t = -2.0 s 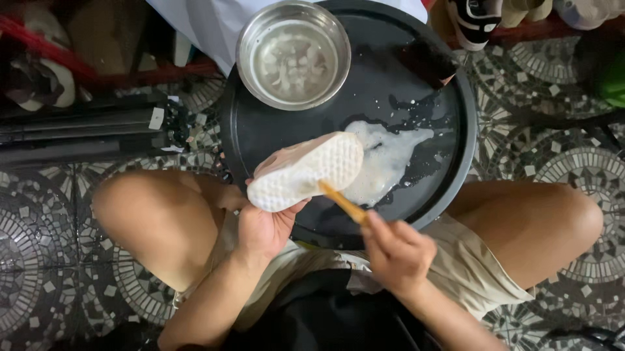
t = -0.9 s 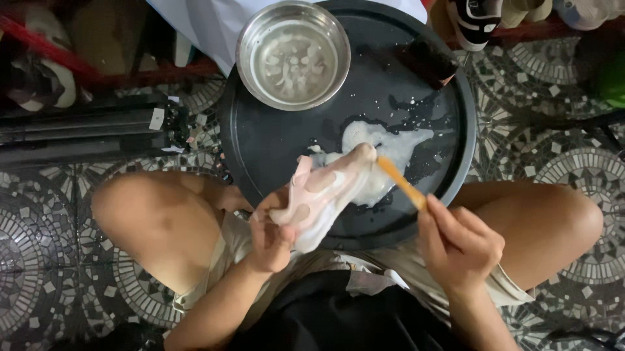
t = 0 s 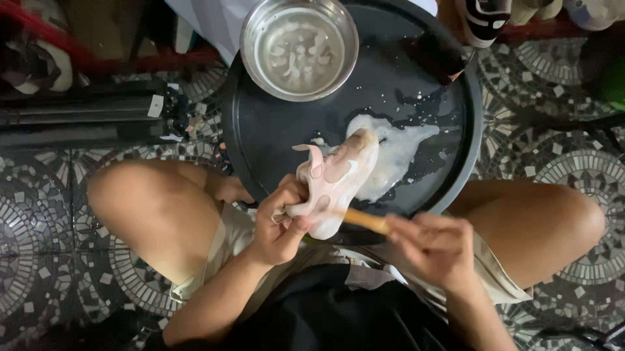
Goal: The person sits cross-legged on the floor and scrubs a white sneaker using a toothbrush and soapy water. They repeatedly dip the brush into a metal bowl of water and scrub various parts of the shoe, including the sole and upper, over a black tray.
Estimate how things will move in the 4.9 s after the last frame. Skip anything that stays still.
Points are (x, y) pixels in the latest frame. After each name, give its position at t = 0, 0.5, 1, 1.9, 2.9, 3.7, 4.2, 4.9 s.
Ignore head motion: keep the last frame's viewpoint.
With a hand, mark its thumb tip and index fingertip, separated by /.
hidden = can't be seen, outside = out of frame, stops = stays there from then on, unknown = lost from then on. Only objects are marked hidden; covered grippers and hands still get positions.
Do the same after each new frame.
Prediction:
small pink and white sneaker: (335, 182) (333, 173) (343, 191) (339, 184) (338, 175) (334, 174) (336, 176) (346, 191)
orange toothbrush: (363, 219) (361, 219) (380, 217) (359, 227) (392, 173) (362, 223) (377, 204) (397, 194)
left hand: (306, 217)/(300, 220) (307, 206)/(310, 212) (308, 230)/(304, 234) (306, 223)/(307, 223) (310, 216)/(310, 214) (292, 214)/(299, 213) (303, 211)/(310, 217) (307, 236)/(306, 233)
right hand: (393, 239)/(392, 221) (393, 238)/(385, 229) (404, 229)/(400, 209) (392, 245)/(390, 229) (409, 202)/(414, 189) (391, 246)/(389, 230) (398, 226)/(401, 230) (421, 215)/(423, 202)

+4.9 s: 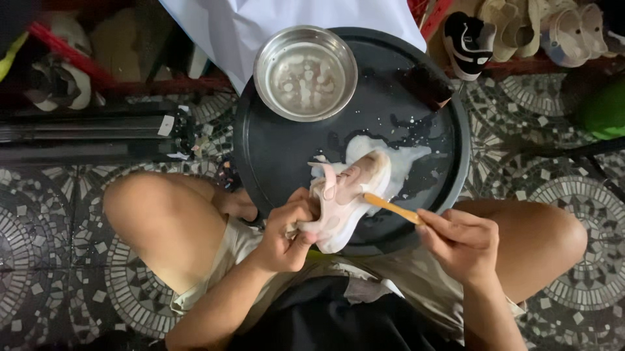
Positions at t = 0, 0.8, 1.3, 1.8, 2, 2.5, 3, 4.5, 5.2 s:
small pink and white sneaker: (348, 199) (328, 171) (319, 167) (338, 160) (335, 167) (338, 169) (343, 175) (342, 169) (337, 171)
orange toothbrush: (394, 208) (357, 80) (340, 72) (393, 89) (427, 112) (385, 174) (346, 200) (394, 175) (410, 172)
left hand: (312, 238)/(309, 239) (310, 191)/(290, 187) (300, 191)/(275, 194) (306, 184)/(297, 184) (304, 181)/(281, 183) (305, 173)/(284, 189) (307, 174)/(289, 193) (317, 211)/(292, 209) (292, 194)/(282, 196)
right hand: (417, 228)/(418, 216) (384, 87)/(375, 75) (357, 77)/(351, 61) (423, 109)/(415, 104) (451, 140)/(439, 136) (416, 186)/(421, 170) (378, 205)/(375, 190) (427, 184)/(424, 176) (440, 180)/(445, 169)

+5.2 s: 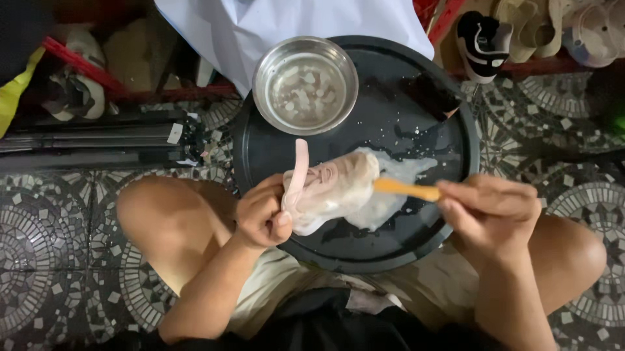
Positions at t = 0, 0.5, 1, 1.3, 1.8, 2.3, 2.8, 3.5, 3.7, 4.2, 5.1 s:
small pink and white sneaker: (331, 190) (333, 186) (327, 188) (326, 193) (321, 193) (328, 193) (329, 203) (337, 208) (330, 199) (330, 201) (325, 193)
orange toothbrush: (408, 190) (386, 204) (374, 217) (385, 200) (388, 190) (387, 208) (391, 222) (402, 211) (403, 226) (405, 219) (372, 220)
left hand: (282, 216)/(276, 214) (289, 207)/(273, 216) (279, 204)/(269, 212) (281, 198)/(294, 198) (282, 213)/(286, 211) (331, 226)/(317, 213) (328, 221)/(322, 218) (321, 219)/(323, 215) (312, 216)/(312, 202) (314, 223)/(315, 204) (315, 225)/(317, 211)
right hand: (440, 199)/(444, 188) (421, 215)/(423, 201) (411, 221)/(493, 231) (424, 213)/(422, 206) (416, 204)/(413, 194) (412, 214)/(408, 203) (417, 224)/(412, 215) (428, 215)/(429, 202) (430, 225)/(429, 211) (429, 221)/(427, 206) (401, 218)/(397, 211)

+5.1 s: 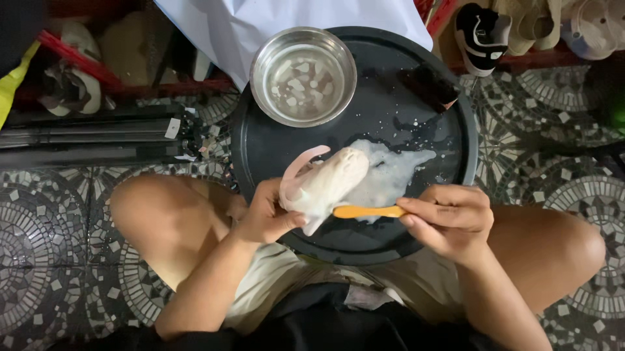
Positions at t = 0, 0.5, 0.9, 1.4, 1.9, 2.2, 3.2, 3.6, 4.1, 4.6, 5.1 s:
small pink and white sneaker: (324, 185) (324, 196) (327, 199) (326, 187) (315, 171) (304, 165) (322, 161) (322, 161) (295, 142) (279, 145) (280, 146)
orange toothbrush: (371, 212) (382, 187) (384, 187) (360, 196) (341, 183) (338, 184) (378, 160) (380, 159) (399, 141) (411, 84) (399, 84)
left hand: (314, 217)/(316, 203) (311, 225)/(315, 216) (311, 230)/(320, 217) (313, 221)/(317, 215) (326, 215)/(328, 204) (324, 208)/(321, 185) (319, 177)/(316, 163) (309, 176)/(318, 174) (288, 168)/(285, 169) (283, 176)/(252, 180) (276, 174)/(258, 179)
right hand: (400, 209)/(396, 203) (409, 195)/(408, 185) (411, 197)/(411, 186) (386, 209)/(385, 197) (367, 211)/(364, 192) (363, 214)/(359, 196) (391, 196)/(391, 180) (391, 194)/(396, 176) (411, 178)/(409, 163) (439, 112)/(428, 106) (417, 101)/(412, 105)

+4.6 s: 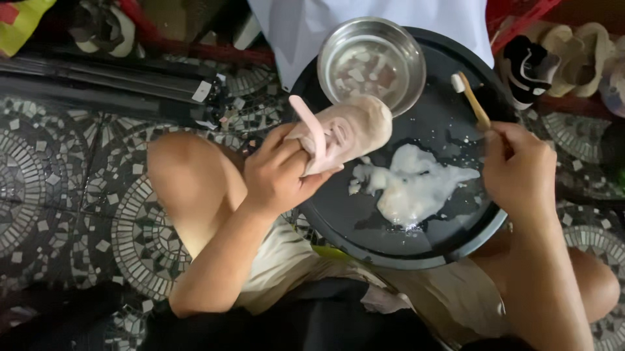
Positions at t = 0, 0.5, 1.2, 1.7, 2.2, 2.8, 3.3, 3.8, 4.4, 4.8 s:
small pink and white sneaker: (344, 133) (344, 134) (348, 150) (355, 153) (361, 157) (375, 143) (380, 156) (388, 172) (386, 173) (387, 179)
orange toothbrush: (473, 101) (453, 100) (415, 88) (395, 85) (446, 117) (442, 155) (411, 175) (432, 168) (439, 170) (443, 171)
left hand: (342, 164)/(305, 161) (333, 161)/(313, 161) (335, 169)/(309, 168) (331, 174)/(319, 174) (345, 179)/(324, 173) (357, 160)/(347, 156) (365, 170)/(343, 174) (370, 184)/(348, 179) (371, 187)/(355, 177) (364, 192)/(343, 187)
right hand: (494, 135)/(482, 127) (468, 120)/(461, 122) (441, 105)/(437, 88) (422, 98)/(414, 91) (478, 140)/(470, 126) (471, 179)/(467, 157) (446, 187)/(438, 178) (462, 183)/(458, 173) (471, 182)/(470, 176) (475, 185)/(475, 177)

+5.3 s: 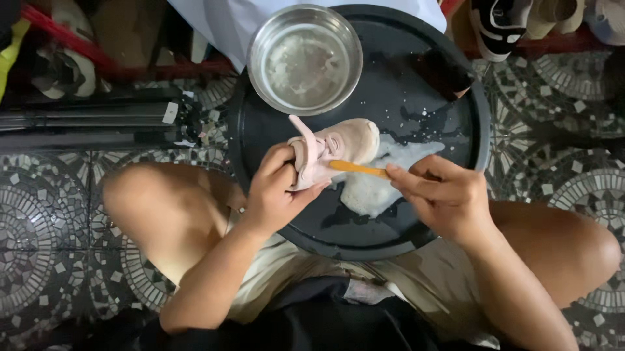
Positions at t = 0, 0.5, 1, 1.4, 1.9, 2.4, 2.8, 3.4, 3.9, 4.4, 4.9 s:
small pink and white sneaker: (334, 151) (336, 143) (330, 134) (322, 129) (334, 140) (340, 137) (341, 141) (336, 140) (341, 145) (348, 154) (340, 150)
orange toothbrush: (360, 169) (371, 147) (368, 139) (360, 162) (377, 135) (363, 171) (371, 153) (349, 193) (369, 176) (391, 163) (405, 136)
left hand: (326, 176)/(295, 185) (322, 179)/(306, 188) (319, 175)/(306, 181) (310, 171)/(297, 177) (312, 182)/(317, 170) (325, 186)/(323, 159) (328, 192)/(329, 166) (324, 191)/(323, 164) (327, 193)/(325, 164) (315, 192)/(333, 174) (309, 189)/(322, 167)
right hand: (399, 179)/(389, 173) (398, 169)/(389, 160) (396, 163)/(388, 154) (389, 177)/(380, 181) (408, 153)/(400, 146) (401, 182)/(398, 185) (405, 173)/(403, 171) (392, 195)/(376, 192) (414, 178)/(407, 179) (432, 159)/(425, 163) (432, 150)/(435, 143)

